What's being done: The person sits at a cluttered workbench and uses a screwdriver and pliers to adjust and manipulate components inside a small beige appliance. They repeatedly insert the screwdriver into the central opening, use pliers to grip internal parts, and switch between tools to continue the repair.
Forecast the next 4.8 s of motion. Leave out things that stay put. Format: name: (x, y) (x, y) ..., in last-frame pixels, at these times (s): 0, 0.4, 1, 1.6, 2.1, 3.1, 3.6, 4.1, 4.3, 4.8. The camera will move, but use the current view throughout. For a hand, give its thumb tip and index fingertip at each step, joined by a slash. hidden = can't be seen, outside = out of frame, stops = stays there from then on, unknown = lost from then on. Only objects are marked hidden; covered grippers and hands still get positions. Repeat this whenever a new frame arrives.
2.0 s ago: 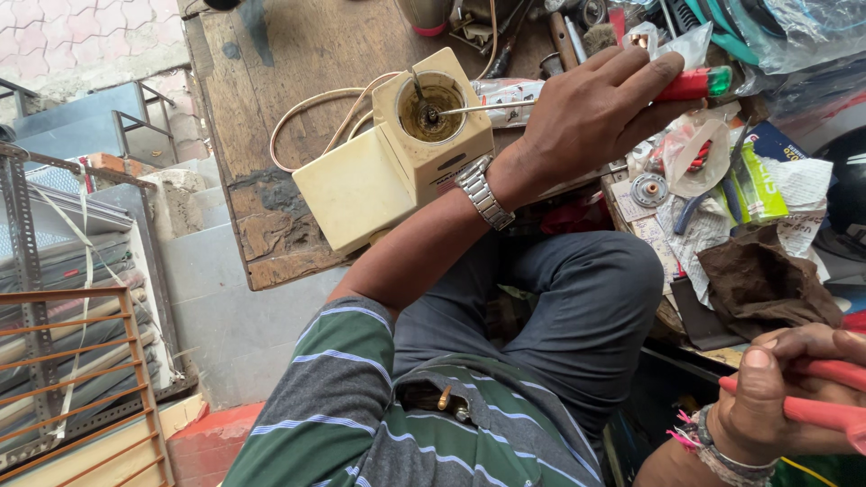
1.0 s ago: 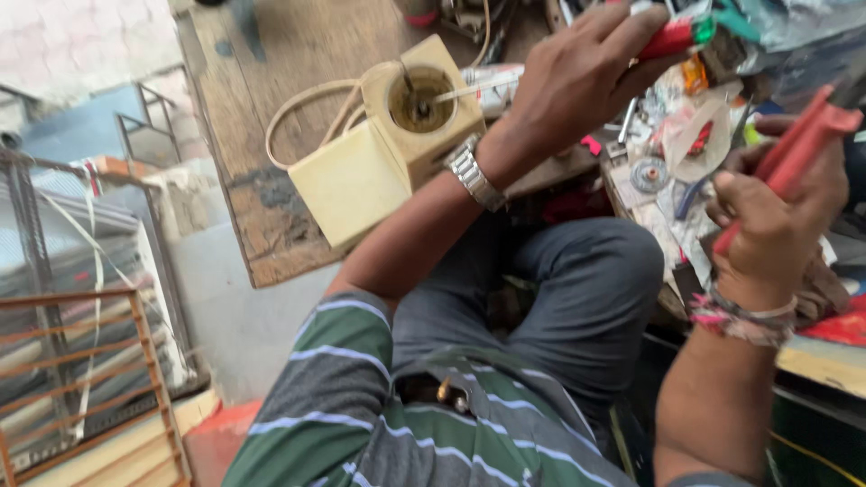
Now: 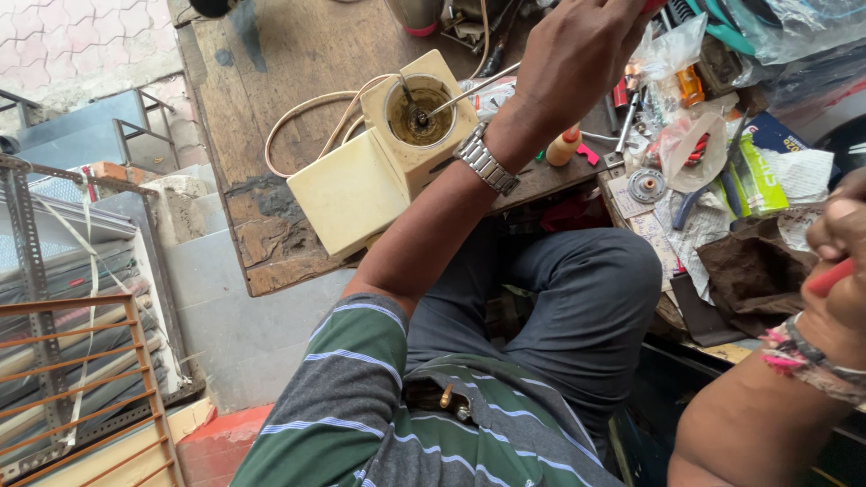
long screwdriver with red and green handle: (568, 46) (561, 53) (610, 63) (571, 170) (546, 200) (530, 200) (527, 201) (522, 208) stops
red-handled pliers: (836, 275) (714, 89) (846, 262) (851, 355) (860, 413) outside (702, 345) (776, 428) (784, 437) (778, 453)
left hand: (649, 20)/outside (620, 23)/outside (679, 55)/outside (649, 200)/(618, 183) (605, 242)/(594, 227) (588, 246)/(573, 227) (584, 259)/(573, 238) (577, 263)/(567, 244) (575, 265)/(567, 246) (575, 262)/(555, 242)
right hand: (824, 226)/(831, 222) (710, 139)/(735, 95) (804, 256)/(848, 205) (775, 345)/(836, 302) (775, 389)/(844, 349) (747, 444)/(802, 456) (632, 333)/(674, 323) (679, 370)/(753, 363) (686, 377)/(762, 375) (684, 384)/(757, 384)

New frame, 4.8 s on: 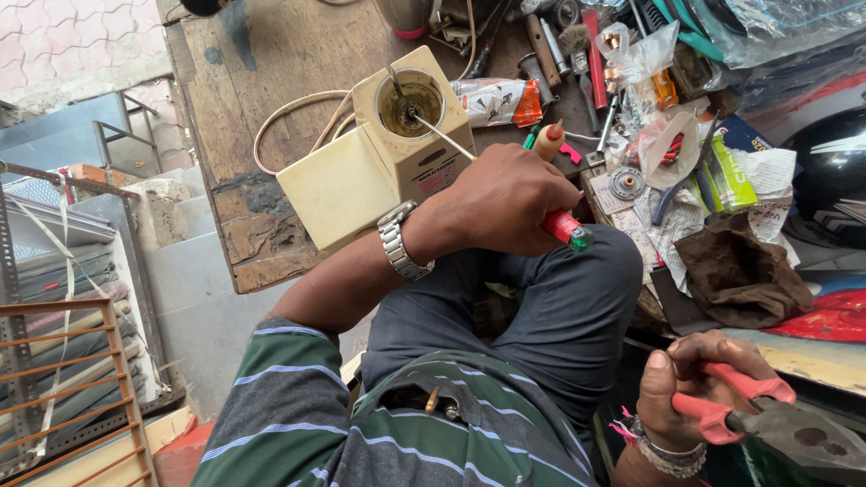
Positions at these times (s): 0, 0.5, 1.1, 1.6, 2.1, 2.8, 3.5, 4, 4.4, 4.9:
long screwdriver with red and green handle: (507, 184) (491, 179) (505, 188) (502, 188) (502, 188) (495, 180) (507, 189) (505, 188) (506, 223) (386, 257)
red-handled pliers: (747, 413) (581, 268) (686, 359) (706, 379) (716, 398) (621, 304) (748, 419) (701, 461) (627, 314) (546, 296)
left hand: (558, 234)/(539, 215) (551, 229)/(533, 215) (552, 248)/(537, 228) (548, 250)/(531, 231) (550, 245)/(528, 227) (550, 250)/(534, 233) (560, 251)/(539, 234) (552, 242)/(534, 226) (551, 291)/(543, 274) (436, 321)/(434, 306)
right hand: (661, 354)/(728, 350) (564, 296)/(599, 268) (621, 334)/(672, 314) (630, 346)/(695, 327) (638, 352)/(701, 334) (581, 317)/(619, 301) (647, 370)/(721, 354) (600, 343)/(647, 338) (588, 309)/(623, 284) (548, 304)/(562, 283)

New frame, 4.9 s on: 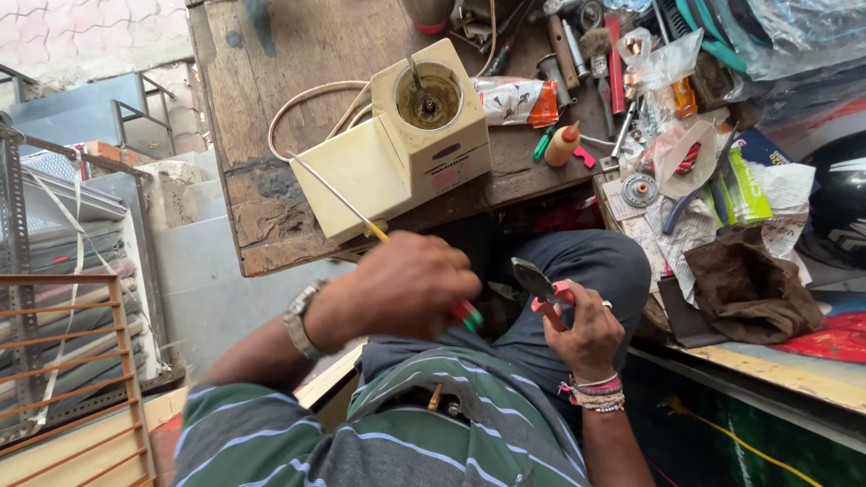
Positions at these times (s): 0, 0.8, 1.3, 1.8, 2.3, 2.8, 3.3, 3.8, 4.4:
long screwdriver with red and green handle: (395, 248) (355, 162) (364, 164) stops
red-handled pliers: (551, 296) (540, 252) (503, 166) (511, 168) stops
small green screwdriver: (541, 146) (541, 146) (541, 146) (541, 146) (541, 146) (541, 146) (541, 146) (543, 145) (537, 164)
left hand: (443, 311)/(442, 297) (380, 217)/(393, 204) (371, 155)/(347, 123) (350, 154)/(352, 146) (350, 143)/(352, 141) (352, 141)/(354, 138) (355, 144)/(355, 143) (363, 151)/(355, 148) (363, 157)/(355, 151)
right hand: (553, 304)/(569, 283) (543, 286)/(561, 245) (511, 201)/(515, 162) (625, 136)/(627, 133) (612, 138)/(615, 132) (607, 139)/(610, 134) (606, 136)/(609, 131) (517, 163)/(529, 159) (528, 178)/(542, 180)

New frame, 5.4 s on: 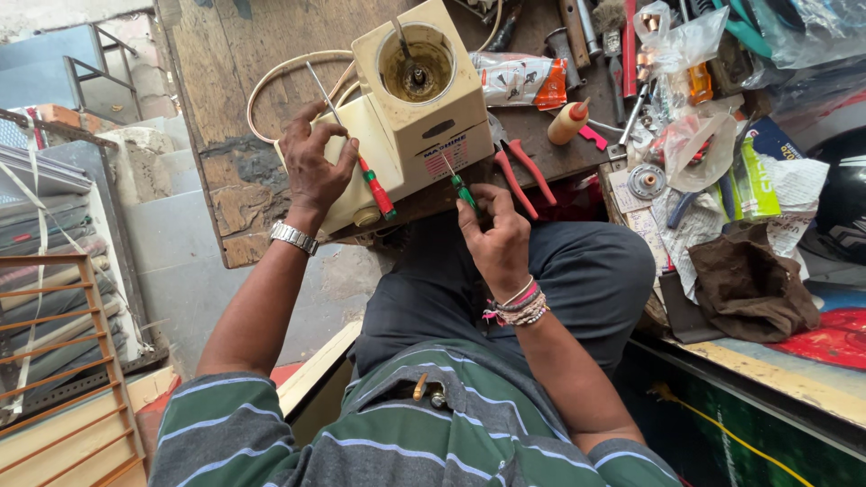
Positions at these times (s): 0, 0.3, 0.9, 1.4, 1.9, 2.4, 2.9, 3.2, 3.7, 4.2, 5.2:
small green screwdriver: (460, 187) (478, 183) (485, 172) (468, 175) (498, 167) (502, 165) (476, 174) (500, 158) (471, 186) (466, 180) (426, 208)
right hand: (458, 202)/(472, 192) (475, 200)/(487, 187) (483, 186)/(493, 178) (479, 188)/(491, 182) (480, 184)/(493, 178) (482, 178)/(494, 168) (477, 183)/(491, 176) (483, 176)/(494, 171) (463, 193)/(472, 186) (460, 188)/(470, 182) (438, 205)/(455, 208)

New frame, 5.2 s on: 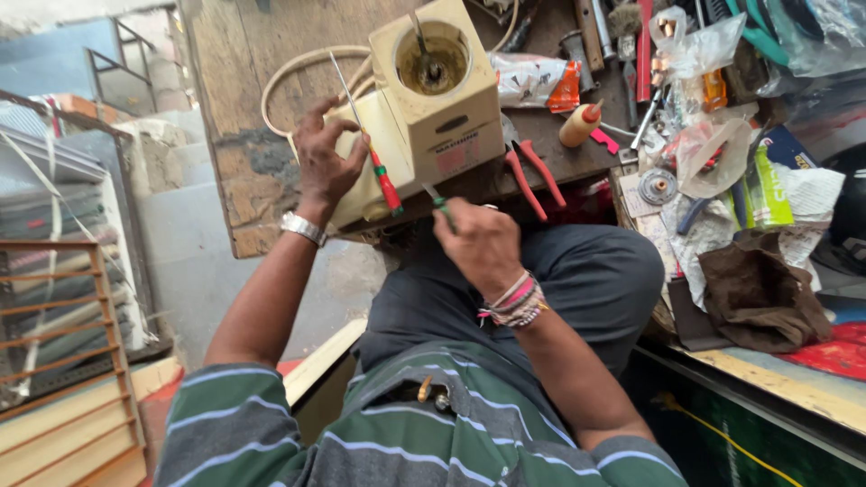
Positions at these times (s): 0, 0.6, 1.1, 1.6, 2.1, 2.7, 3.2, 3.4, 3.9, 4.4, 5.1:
long screwdriver with red and green handle: (369, 145) (369, 145) (369, 145) (369, 145) (369, 145) (369, 145) (369, 145) (369, 145) (369, 145) (364, 150) (350, 55)
red-handled pliers: (524, 161) (524, 161) (524, 161) (524, 161) (524, 161) (524, 161) (518, 158) (518, 155) (516, 154) (514, 156) (525, 188)
small green screwdriver: (438, 203) (480, 177) (452, 183) (448, 182) (471, 170) (546, 149) (535, 139) stops
left hand: (366, 138)/(357, 131) (364, 137)/(356, 132) (364, 138)/(356, 130) (364, 136)/(355, 131) (364, 135)/(354, 129) (371, 134)/(360, 125) (379, 69)/(370, 59) (434, 86)/(431, 64) (429, 86)/(442, 61) (381, 165)/(349, 126) (348, 54)/(348, 44)
right hand: (451, 200)/(468, 204) (474, 184)/(484, 177) (452, 187)/(464, 188) (454, 188)/(466, 189) (453, 185)/(469, 190) (544, 162)/(560, 160) (528, 182)/(533, 165) (524, 184)/(530, 166) (521, 190)/(528, 171) (521, 204)/(527, 175) (529, 225)/(524, 209)

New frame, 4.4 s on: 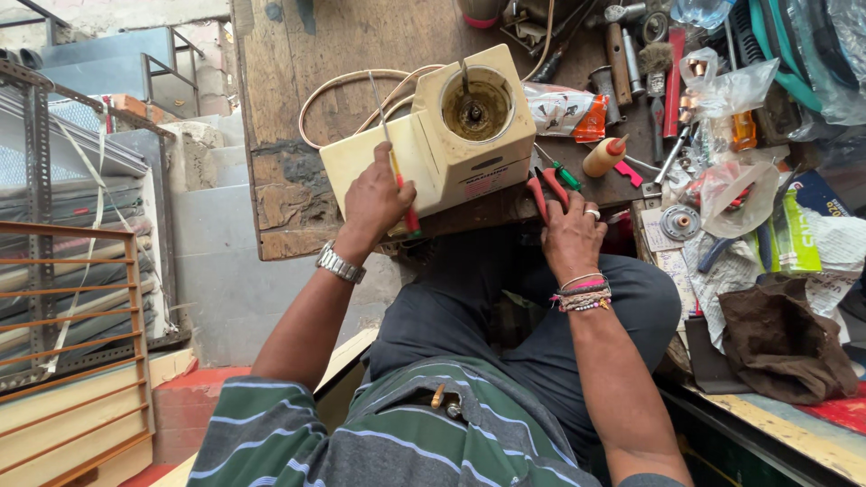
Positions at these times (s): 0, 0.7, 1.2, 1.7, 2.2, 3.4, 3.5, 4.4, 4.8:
long screwdriver with red and green handle: (396, 169) (390, 77) (387, 59) stops
red-handled pliers: (544, 188) (554, 222) (592, 90) (501, 76) (516, 109) (515, 103) (526, 108) (508, 82) (560, 114)
left hand: (410, 184)/(383, 145) (387, 76)/(389, 66) (494, 164)/(436, 44) (493, 173)/(438, 63) (496, 177)/(444, 68) (490, 172)/(445, 63) stops
right hand: (543, 231)/(551, 203) (551, 253)/(547, 237) (619, 118)/(633, 79) (574, 71)/outside (561, 142)/(586, 113) (581, 119)/(590, 93) (565, 144)/(586, 139) (554, 114)/(578, 42) (618, 158)/(630, 141)

